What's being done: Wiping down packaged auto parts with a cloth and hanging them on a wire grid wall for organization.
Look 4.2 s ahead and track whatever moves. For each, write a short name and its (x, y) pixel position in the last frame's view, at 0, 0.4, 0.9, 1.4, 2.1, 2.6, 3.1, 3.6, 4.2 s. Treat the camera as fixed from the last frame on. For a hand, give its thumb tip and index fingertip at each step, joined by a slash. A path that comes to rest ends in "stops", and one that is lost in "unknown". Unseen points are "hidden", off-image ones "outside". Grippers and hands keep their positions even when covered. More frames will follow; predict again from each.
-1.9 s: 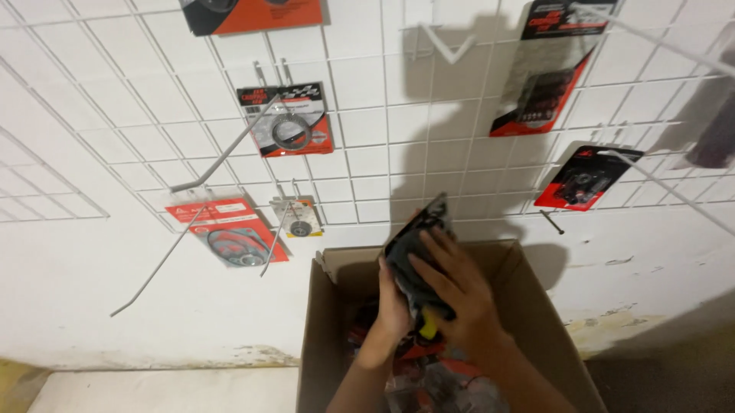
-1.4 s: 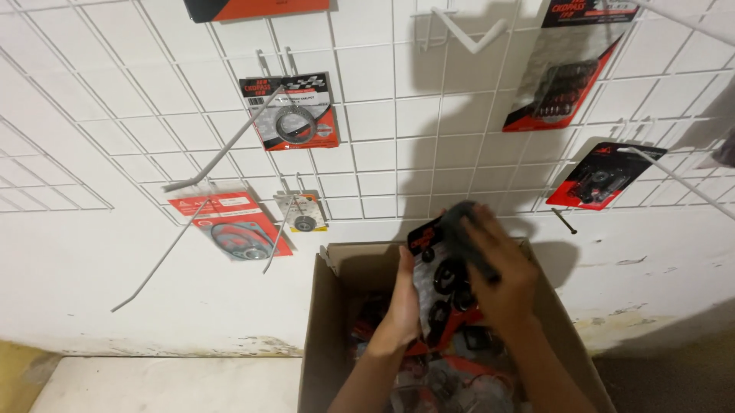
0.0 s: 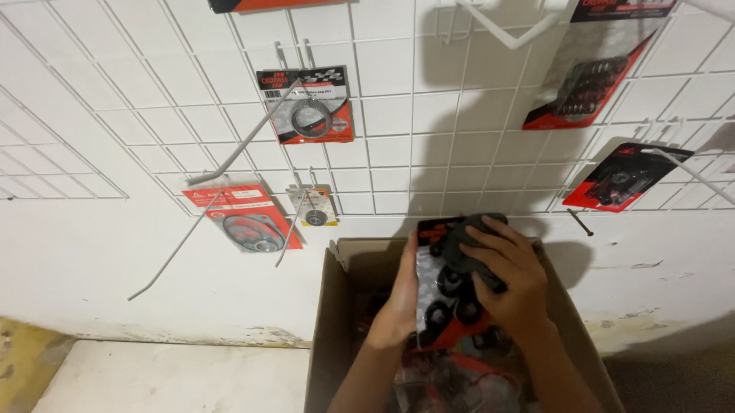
black and orange blister pack of round oil seals: (451, 287) (449, 282) (450, 288) (452, 288) (448, 286) (419, 264) (435, 263) (461, 272) (440, 265)
dark gray and yellow cleaning cloth: (472, 247) (465, 249) (450, 243) (453, 246) (460, 247) (453, 256) (459, 264) (456, 260) (476, 243)
left hand: (393, 219)/(436, 232) (411, 234)/(448, 234) (416, 240)/(447, 243) (416, 227)/(459, 239) (414, 242)/(462, 230) (368, 231)/(422, 214) (394, 242)/(445, 223) (413, 252)/(464, 253) (383, 220)/(429, 215)
right hand: (463, 270)/(455, 255) (466, 279)/(454, 249) (438, 265)/(428, 243) (449, 276)/(435, 241) (462, 281)/(455, 242) (455, 289)/(446, 244) (460, 295)/(453, 248) (459, 291)/(451, 250) (475, 272)/(470, 239)

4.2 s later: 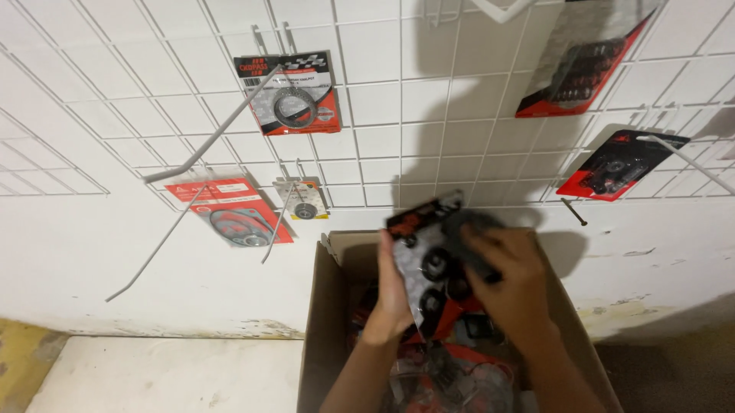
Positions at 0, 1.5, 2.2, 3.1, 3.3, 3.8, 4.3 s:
black and orange blister pack of round oil seals: (434, 264) (399, 245) (433, 249) (418, 253) (422, 251) (418, 257) (436, 263)
dark gray and yellow cleaning cloth: (471, 241) (433, 316) (432, 278) (451, 284) (434, 298) (455, 268) (470, 257)
left hand: (374, 219)/(423, 212) (338, 248)/(369, 216) (388, 246)/(447, 225) (364, 239)/(421, 205) (371, 237)/(430, 210) (360, 223)/(409, 212) (393, 240)/(431, 219)
right hand: (470, 270)/(464, 237) (442, 342)/(424, 306) (446, 317)/(423, 277) (474, 309)/(444, 273) (464, 323)/(427, 292) (480, 292)/(447, 264) (479, 279)/(460, 239)

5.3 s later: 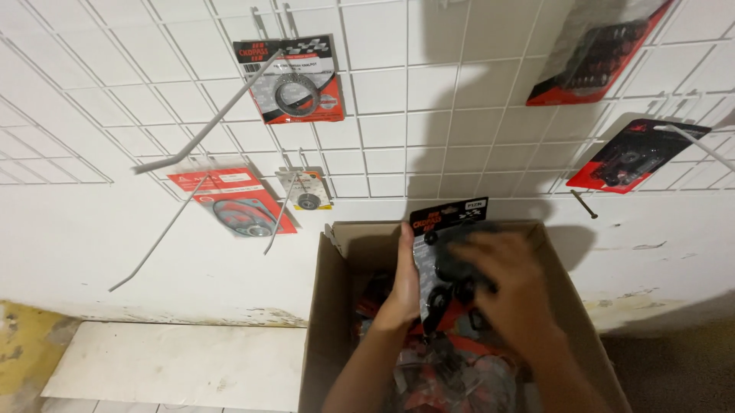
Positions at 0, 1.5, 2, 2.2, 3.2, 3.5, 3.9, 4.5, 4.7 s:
black and orange blister pack of round oil seals: (446, 266) (460, 284) (465, 292) (464, 290) (447, 272) (440, 252) (428, 256) stops
dark gray and yellow cleaning cloth: (464, 255) (472, 245) (488, 244) (463, 280) (464, 257) (436, 277) (435, 288) (460, 263) (453, 262)
left hand: (402, 237)/(412, 225) (419, 238)/(460, 232) (441, 248)/(471, 236) (435, 243)/(469, 268) (405, 227)/(426, 230) (401, 222)/(446, 223) (384, 219)/(419, 214) (380, 225)/(424, 219) (385, 231)/(432, 220)
right hand: (483, 288)/(454, 250) (479, 282)/(463, 242) (489, 277)/(481, 237) (467, 309)/(456, 283) (477, 295)/(461, 278) (449, 316)/(433, 296) (458, 316)/(440, 299) (466, 289)/(457, 260) (457, 284)/(446, 247)

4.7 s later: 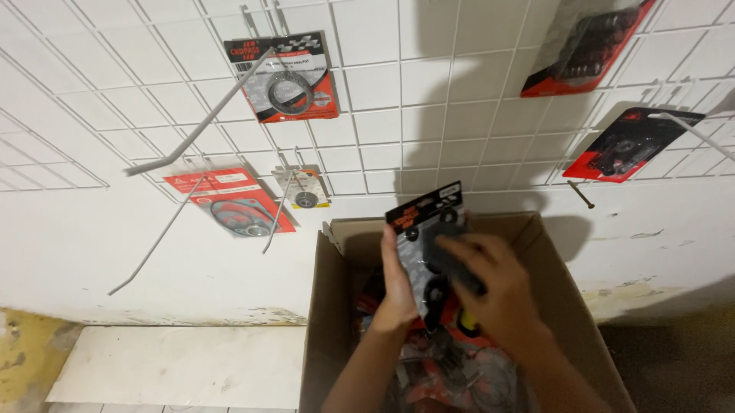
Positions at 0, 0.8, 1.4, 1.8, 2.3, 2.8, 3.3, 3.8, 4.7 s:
black and orange blister pack of round oil seals: (430, 255) (445, 265) (457, 283) (417, 249) (412, 238) (403, 240) (396, 238) (402, 239) (423, 241)
dark gray and yellow cleaning cloth: (450, 257) (466, 240) (459, 251) (454, 262) (442, 278) (441, 269) (438, 289) (431, 309) (442, 286)
left hand: (382, 228)/(428, 216) (407, 231)/(456, 220) (423, 239)/(463, 232) (368, 218)/(414, 205) (356, 221)/(411, 203) (342, 229)/(402, 198) (333, 222)/(404, 199) (338, 233)/(382, 204) (383, 250)/(424, 223)
right hand: (455, 278)/(443, 241) (472, 274)/(456, 235) (458, 276)/(451, 239) (463, 285)/(448, 250) (444, 308)/(426, 275) (447, 303)/(430, 274) (456, 320)/(435, 297) (443, 332)/(423, 309) (444, 310)/(429, 281)

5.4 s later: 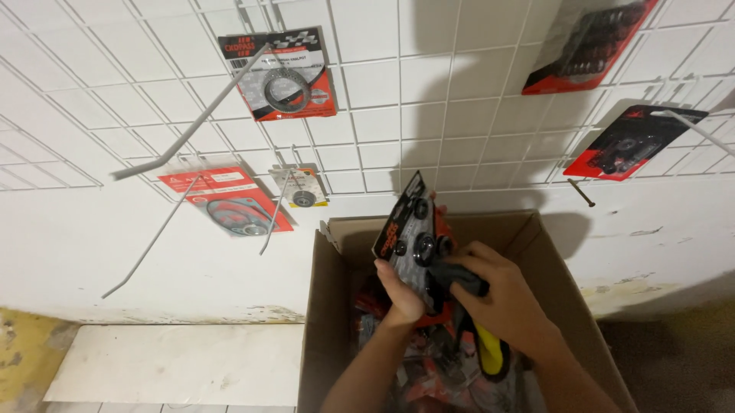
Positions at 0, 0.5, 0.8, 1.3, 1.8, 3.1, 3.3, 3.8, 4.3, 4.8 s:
black and orange blister pack of round oil seals: (418, 247) (414, 245) (413, 243) (421, 250) (425, 249) (420, 246) (418, 246) (436, 252) (424, 249) (449, 273)
dark gray and yellow cleaning cloth: (462, 287) (469, 292) (466, 258) (455, 278) (446, 290) (469, 272) (464, 274) (452, 259) (448, 271) (479, 232)
left hand: (373, 258)/(419, 199) (358, 248)/(402, 212) (348, 218)/(398, 202) (368, 222)/(425, 207) (373, 218)/(431, 206) (365, 233)/(419, 200) (368, 234)/(416, 208) (382, 232)/(423, 218) (373, 223)/(427, 212) (400, 213)/(451, 217)
right hand: (458, 292)/(445, 267) (466, 293)/(454, 279) (477, 274)/(466, 249) (454, 299)/(444, 276) (448, 306)/(437, 284) (466, 283)/(462, 263) (462, 284)/(453, 268) (451, 282)/(444, 251) (455, 290)/(439, 267) (474, 251)/(459, 221)

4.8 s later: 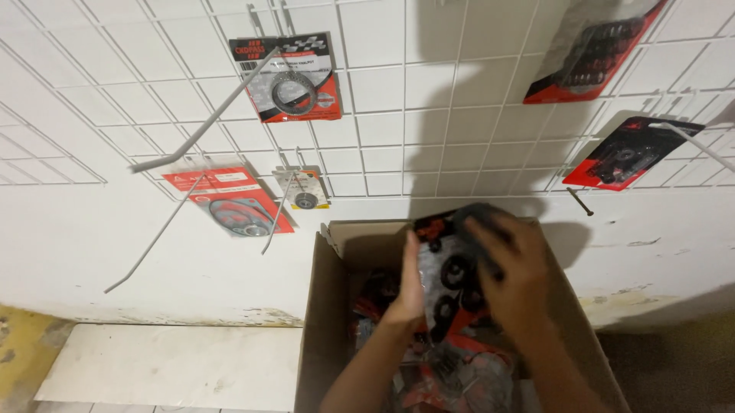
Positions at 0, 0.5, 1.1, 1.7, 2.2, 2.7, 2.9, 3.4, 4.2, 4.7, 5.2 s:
black and orange blister pack of round oil seals: (450, 275) (455, 283) (452, 259) (451, 279) (466, 285) (455, 278) (454, 275) (451, 270) (427, 255) (423, 251) (440, 246)
dark gray and yellow cleaning cloth: (481, 235) (458, 249) (449, 281) (472, 247) (495, 240) (474, 250) (491, 241) (470, 261) (463, 288) (455, 298) (435, 298)
left hand: (403, 215)/(453, 221) (417, 237)/(467, 237) (407, 228)/(452, 248) (407, 224)/(457, 224) (435, 245)/(475, 248) (420, 238)/(456, 236) (416, 236)/(456, 235) (415, 237)/(450, 225) (381, 226)/(423, 215) (382, 239)/(394, 219) (390, 234)/(441, 224)
right hand: (475, 254)/(462, 224) (457, 275)/(446, 235) (452, 309)/(433, 284) (474, 284)/(457, 267) (487, 271)/(479, 239) (473, 278)/(460, 245) (484, 271)/(473, 238) (470, 283)/(462, 248) (466, 309)/(450, 292) (459, 332)/(447, 315) (442, 337)/(419, 315)

